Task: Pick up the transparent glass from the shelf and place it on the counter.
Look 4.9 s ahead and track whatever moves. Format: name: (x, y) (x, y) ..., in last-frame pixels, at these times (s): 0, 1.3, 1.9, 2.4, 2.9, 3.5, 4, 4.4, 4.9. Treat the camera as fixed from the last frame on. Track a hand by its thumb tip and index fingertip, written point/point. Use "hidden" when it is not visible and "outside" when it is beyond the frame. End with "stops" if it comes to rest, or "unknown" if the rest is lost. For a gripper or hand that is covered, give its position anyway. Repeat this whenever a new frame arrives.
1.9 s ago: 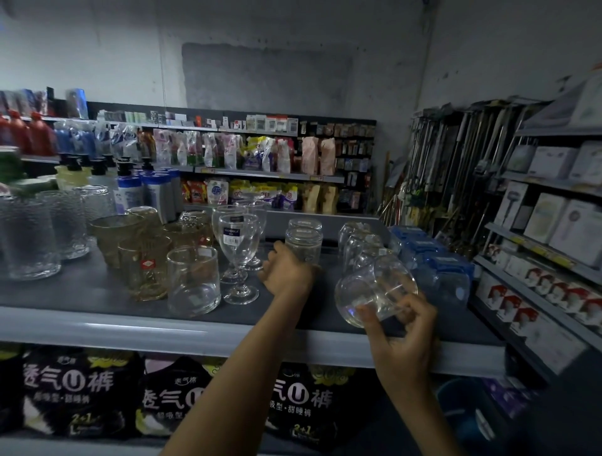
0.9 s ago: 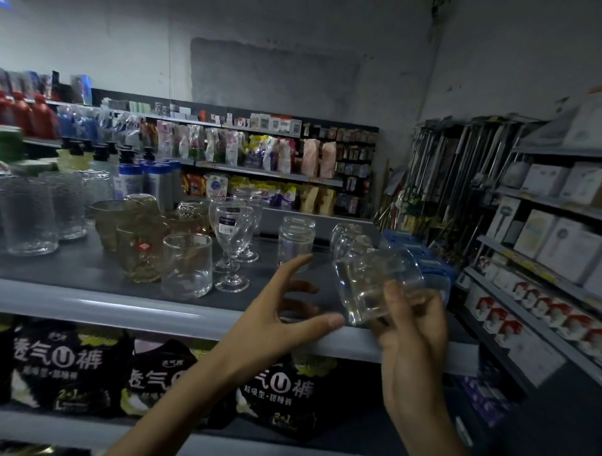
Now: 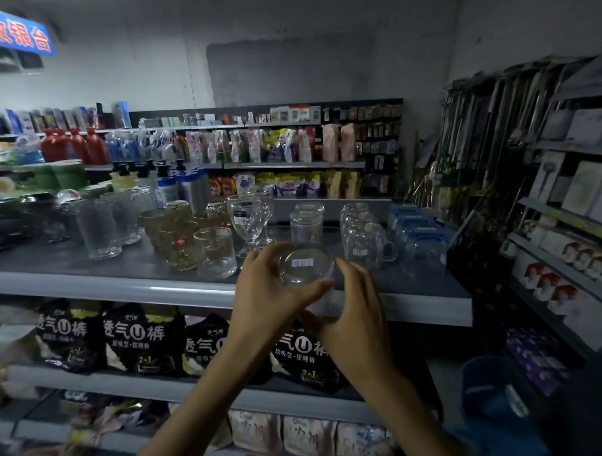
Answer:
clear glass tumbler: (309, 275) (303, 249) (302, 249) (302, 247) stops
left hand: (333, 286)/(301, 241) (301, 243)/(285, 239) (304, 245)/(285, 238) (301, 243)/(282, 238) (295, 242)/(284, 219) (301, 246)/(285, 237) (290, 248)/(279, 237) (206, 263)/(197, 229) (207, 261)/(199, 245)
right hand: (292, 309)/(330, 261) (303, 247)/(312, 241) (305, 252)/(312, 246) (303, 250)/(314, 243) (312, 248)/(312, 222) (314, 253)/(314, 224) (318, 247)/(317, 223) (222, 259)/(219, 233) (215, 270)/(209, 230)

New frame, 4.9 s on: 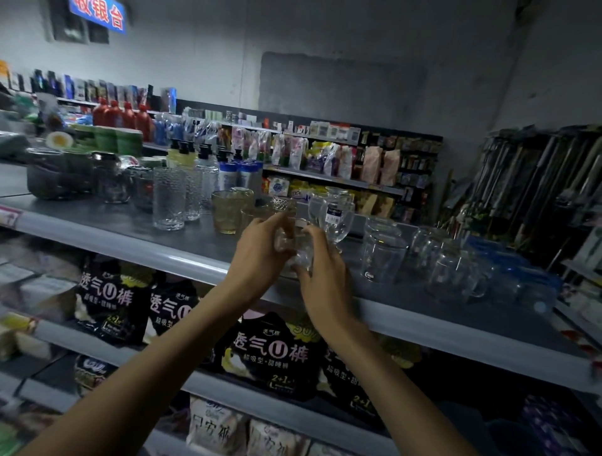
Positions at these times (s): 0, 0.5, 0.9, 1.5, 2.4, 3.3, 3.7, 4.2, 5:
clear glass tumbler: (293, 246) (307, 220) (374, 246) (423, 267) (400, 266) (393, 276) stops
left hand: (293, 254)/(293, 234) (287, 238)/(274, 233) (362, 282)/(349, 211) (430, 314)/(402, 265) (409, 291)/(384, 265) (400, 278)/(380, 233) (404, 277)/(374, 233) (414, 282)/(375, 262) (409, 288)/(374, 254)
right hand: (297, 265)/(306, 222) (308, 244)/(335, 204) (384, 276)/(413, 222) (428, 300)/(452, 235) (379, 261)/(422, 246) (398, 263)/(407, 244) (420, 240)/(412, 240) (380, 235)/(404, 232) (401, 248)/(409, 247)

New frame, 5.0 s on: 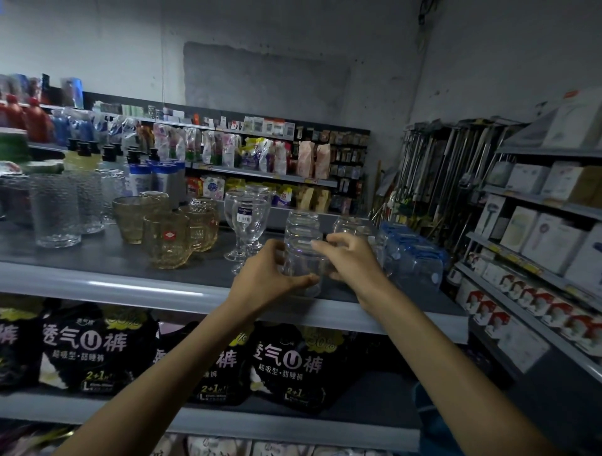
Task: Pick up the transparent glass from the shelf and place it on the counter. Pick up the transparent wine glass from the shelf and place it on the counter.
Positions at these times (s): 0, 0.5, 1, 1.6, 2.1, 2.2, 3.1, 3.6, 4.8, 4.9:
clear wine glass with label: (246, 231) (246, 231) (246, 231) (240, 229) (220, 219) (202, 215) (46, 179) (93, 217) (101, 213) (101, 213)
clear wine glass with label: (234, 223) (234, 223) (234, 223) (234, 223) (234, 223) (234, 223) (155, 163) (123, 181) (283, 200) (289, 201)
left hand: (320, 277)/(290, 249) (316, 279)/(290, 253) (311, 278)/(290, 234) (256, 234)/(248, 195) (234, 223)/(213, 205) (212, 213)/(186, 198) (22, 176)/(11, 150) (102, 205)/(77, 173) (268, 210)/(280, 177) (272, 214)/(277, 188)
right hand: (310, 240)/(322, 238) (305, 247)/(321, 242) (308, 255)/(314, 241) (265, 218)/(258, 191) (273, 187)/(259, 181) (264, 188)/(253, 179) (158, 162)/(172, 154) (131, 162)/(147, 147) (280, 181)/(306, 167) (289, 182)/(311, 170)

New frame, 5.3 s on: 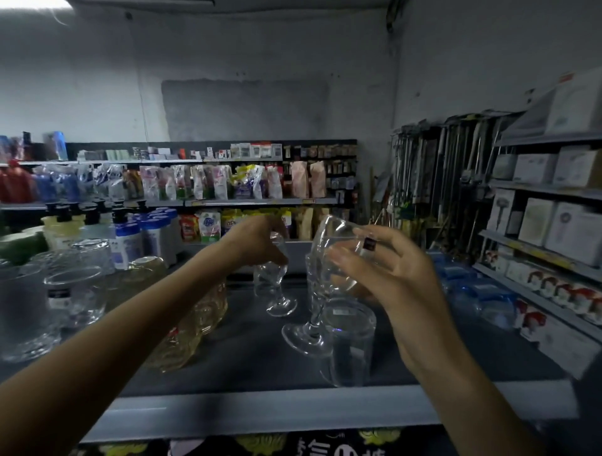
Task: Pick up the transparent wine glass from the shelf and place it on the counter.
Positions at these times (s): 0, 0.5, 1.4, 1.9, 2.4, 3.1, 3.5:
clear wine glass with label: (328, 278) (342, 266) (411, 315) (374, 324) (370, 327) (376, 340) (389, 368)
clear wine glass: (275, 273) (235, 213) (268, 266) (266, 276) (264, 272) stops
left hand: (284, 260)/(286, 233) (230, 211)/(220, 205) (292, 300)/(266, 265) (281, 304)/(259, 284) (278, 295)/(248, 287) (278, 300)/(253, 292) (275, 299)/(251, 292)
right hand: (338, 260)/(350, 230) (351, 251)/(350, 230) (438, 321)/(435, 293) (395, 329)/(398, 303) (384, 336)/(393, 303) (356, 345)/(385, 309) (363, 373)/(393, 336)

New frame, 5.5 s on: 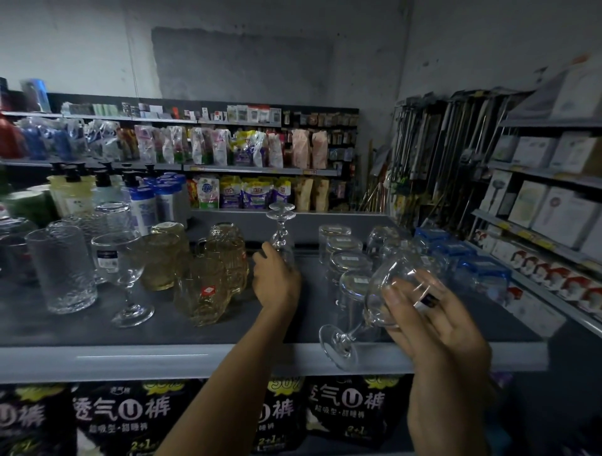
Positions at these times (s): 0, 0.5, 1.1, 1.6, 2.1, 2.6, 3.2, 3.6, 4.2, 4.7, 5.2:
clear wine glass with label: hidden (385, 310) (375, 307) (360, 331) (295, 316) (286, 262) (278, 260) stops
left hand: (290, 261)/(271, 252) (292, 263)/(270, 253) (311, 279)/(303, 280) (302, 383)/(285, 310) (310, 290)/(289, 210) (285, 292)/(264, 254) (280, 275)/(272, 268) (286, 281)/(270, 271) (283, 279)/(269, 271) (277, 282)/(265, 279) (276, 283)/(265, 281)

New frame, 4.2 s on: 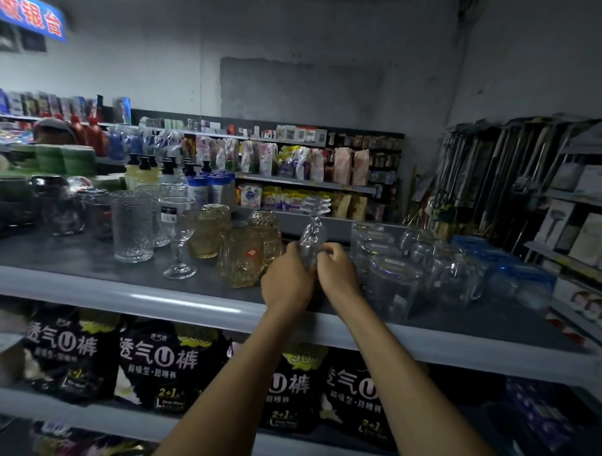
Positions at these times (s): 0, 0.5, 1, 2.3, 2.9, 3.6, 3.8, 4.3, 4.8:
left hand: (314, 256)/(301, 248) (307, 259)/(296, 257) (307, 260)/(296, 258) (310, 255)/(295, 251) (369, 238)/(363, 239) (376, 245)/(368, 248) (377, 244)/(368, 247) (395, 271)/(381, 259) (381, 278)/(369, 258)
right hand: (320, 255)/(316, 248) (320, 255)/(318, 243) (321, 254)/(318, 243) (329, 248)/(325, 226) (415, 232)/(398, 230) (396, 234)/(385, 239) (398, 234)/(386, 238) (416, 260)/(415, 252) (409, 266)/(419, 248)

